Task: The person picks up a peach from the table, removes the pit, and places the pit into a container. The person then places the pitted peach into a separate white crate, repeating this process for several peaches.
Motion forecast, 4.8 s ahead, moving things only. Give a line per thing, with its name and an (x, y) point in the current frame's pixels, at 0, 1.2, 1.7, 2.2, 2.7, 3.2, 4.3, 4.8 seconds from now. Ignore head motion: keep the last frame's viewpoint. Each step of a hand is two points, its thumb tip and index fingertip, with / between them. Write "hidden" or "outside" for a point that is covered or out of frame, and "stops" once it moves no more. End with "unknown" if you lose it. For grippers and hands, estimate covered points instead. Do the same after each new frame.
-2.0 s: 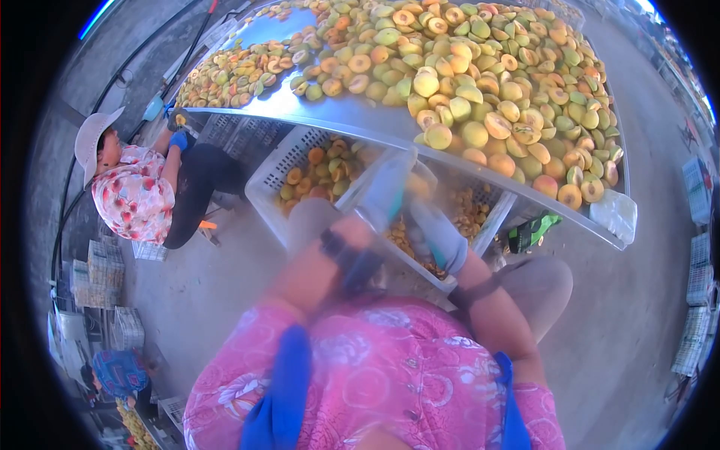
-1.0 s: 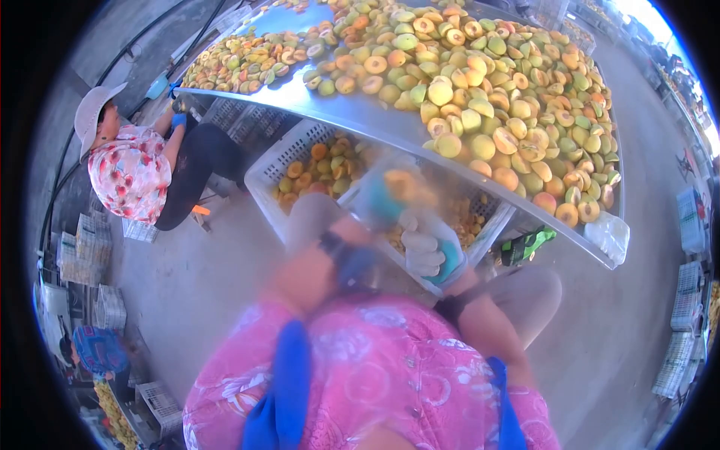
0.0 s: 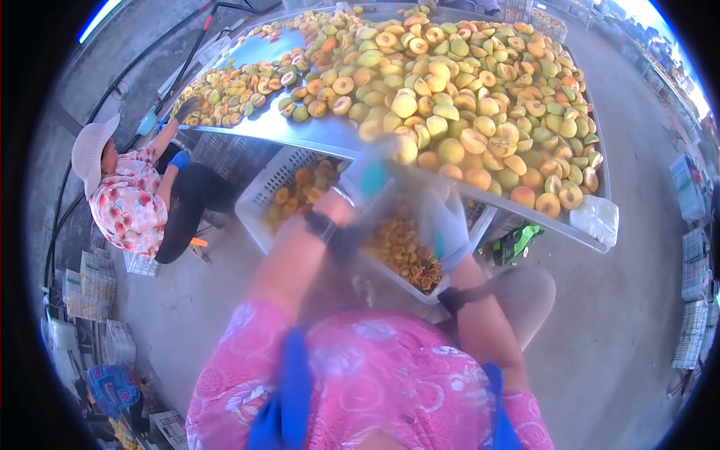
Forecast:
small metal pitting knife: (425, 193) (349, 169) (344, 170) (347, 199) (360, 223) (363, 206) (385, 195) (394, 198)
yellow peach half: (403, 150) (336, 156) (314, 159) (341, 185) (368, 203) hidden hidden hidden
pale yellow-green peach half: hidden (348, 128) (348, 128) (348, 128) (348, 128) (348, 128) (367, 159) (387, 177)
left hand: (398, 141)/(410, 141) (349, 160)/(350, 149) (313, 159)/(324, 149) (322, 158)/(352, 181) (353, 180)/(369, 207) (314, 147)/(326, 151) (362, 156)/(375, 152) (368, 165)/(384, 159)
right hand: (431, 189)/(426, 188) (347, 174)/(351, 178) (336, 179)/(345, 173) (348, 200)/(344, 209) (367, 220)/(354, 234) (388, 212)/(362, 228) (394, 191)/(384, 200) (395, 200)/(397, 198)

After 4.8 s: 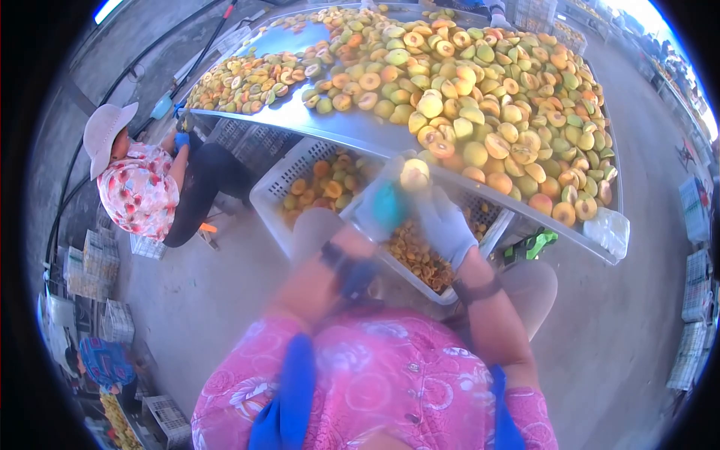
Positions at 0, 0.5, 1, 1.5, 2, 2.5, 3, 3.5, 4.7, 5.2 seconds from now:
small metal pitting knife: (420, 196) (425, 199) (420, 200) (420, 200) (419, 204) (415, 209) (412, 213) (412, 217) (412, 214) (439, 198)
pale yellow-green peach half: (414, 174) (418, 179) (418, 183) (419, 183) (421, 186) (416, 193) (417, 197) (416, 200) (359, 184) hidden
left hand: (396, 161)/(411, 156) (406, 175)/(417, 168) (396, 166)/(419, 167) (401, 162)/(423, 173) (415, 159)/(430, 177) (400, 158)/(424, 176) (398, 169)/(418, 186) (411, 166)/(425, 187) (348, 156)/(363, 167) (449, 151)/(440, 133)
right hand: (422, 198)/(422, 196) (427, 195)/(419, 199) (424, 200)/(422, 205) (422, 200)/(424, 201) (418, 202)/(415, 208) (413, 209)/(403, 216) (416, 205)/(400, 226) (415, 215)/(407, 229) (431, 217)/(414, 238) (449, 204)/(432, 215)

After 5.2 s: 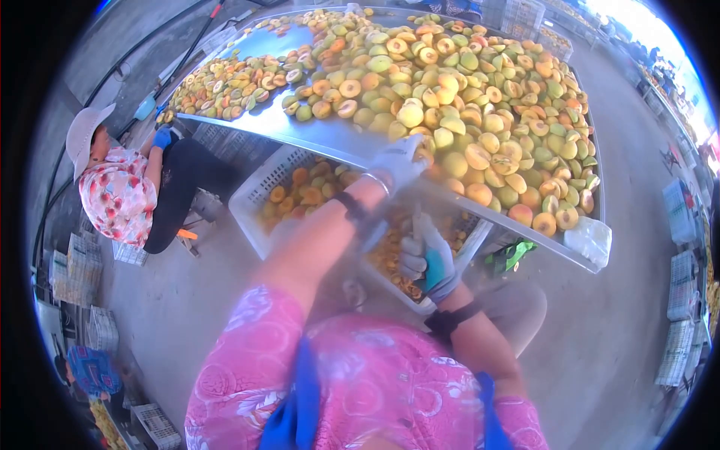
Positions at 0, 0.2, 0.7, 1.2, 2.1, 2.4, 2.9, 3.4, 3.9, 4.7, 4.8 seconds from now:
small metal pitting knife: (417, 211) (428, 218) (414, 215) (407, 218) (396, 237) (389, 240) (407, 230) (404, 221) (411, 212) (384, 215) (385, 216)
reddish-orange peach half: (423, 153) (422, 164) (404, 192) (407, 203) (400, 218) hidden hidden hidden hidden hidden hidden
green-skinned peach half: (406, 168) (406, 168) (406, 168) (406, 168) (406, 168) (406, 168) (406, 168) (397, 165) (386, 160) (381, 198) (383, 199)
left hand: (428, 161)/(419, 143) (425, 169)/(420, 148) (391, 174)/(410, 177) (395, 188)/(410, 191) (389, 191)/(407, 220) (389, 200)/(399, 227) (338, 158)/(333, 154) (421, 176)/(408, 154) (378, 149)/(391, 144) (375, 189)/(391, 184) (366, 177)/(389, 181)
right hand: (427, 218)/(409, 229) (437, 213)/(417, 225) (419, 214)/(407, 221) (406, 217)/(401, 224) (401, 237)/(387, 250) (396, 240)/(388, 260) (416, 232)/(402, 246) (416, 216)/(401, 231) (420, 211)/(408, 224) (388, 208)/(378, 217) (387, 211)/(379, 221)

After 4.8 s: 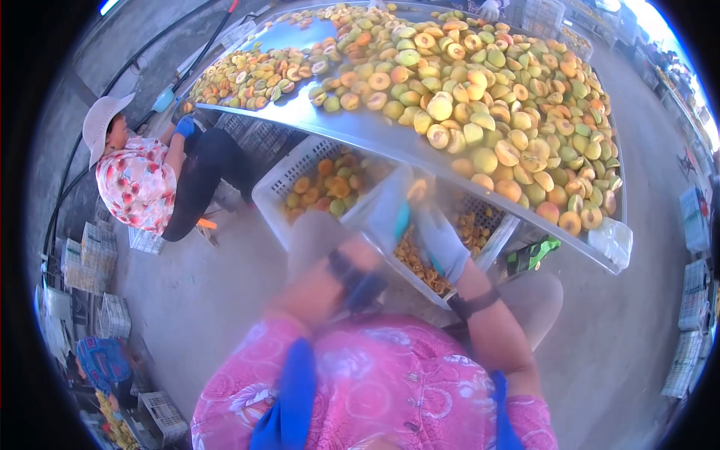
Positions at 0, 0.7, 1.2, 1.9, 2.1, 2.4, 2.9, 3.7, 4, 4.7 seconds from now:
small metal pitting knife: (419, 207) (421, 210) (418, 215) (424, 214) (430, 205) (430, 201) (430, 201) (436, 202) (434, 206) (428, 215)
green-skinned peach half: (417, 190) (418, 192) (418, 197) (368, 169) hidden hidden hidden hidden hidden hidden
yellow peach half: (438, 135) (438, 135) (438, 135) (438, 135) (438, 135) (438, 135) (419, 147) (437, 184) (436, 189) (433, 197)
left hand: (401, 168)/(423, 173) (400, 166)/(430, 177) (395, 165)/(424, 184) (368, 146)/(380, 154) (408, 141)/(408, 117) (428, 133)/(430, 98) (431, 148)/(439, 142) (420, 166)/(437, 172) (425, 170)/(436, 179) (412, 173)/(431, 185)
right hand: (422, 202)/(411, 213) (426, 206)/(414, 215) (421, 218)/(407, 229) (439, 219)/(425, 238) (443, 211)/(427, 227) (443, 206)/(423, 220) (438, 198)/(425, 212) (442, 195)/(430, 207) (428, 217)/(422, 207) (428, 217)/(413, 223)

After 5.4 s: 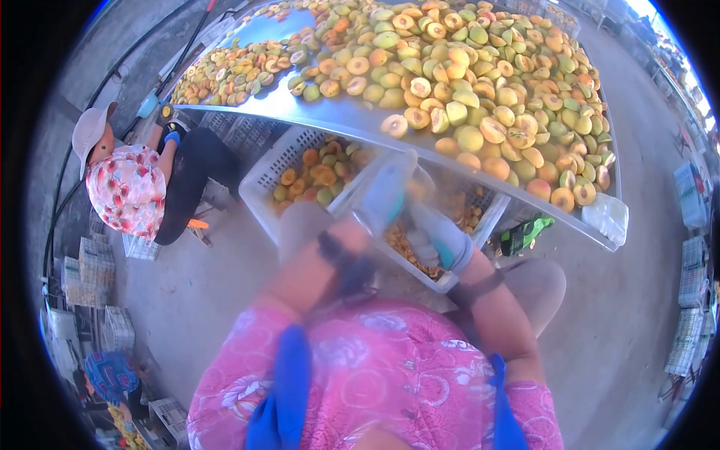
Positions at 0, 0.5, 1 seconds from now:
small metal pitting knife: (409, 209) (402, 210) (425, 188)
left hand: (393, 160)/(403, 172) (398, 164)/(415, 186) (337, 123)/(336, 119)
right hand: (415, 204)/(403, 218) (410, 211)/(403, 229) (436, 194)/(420, 203)

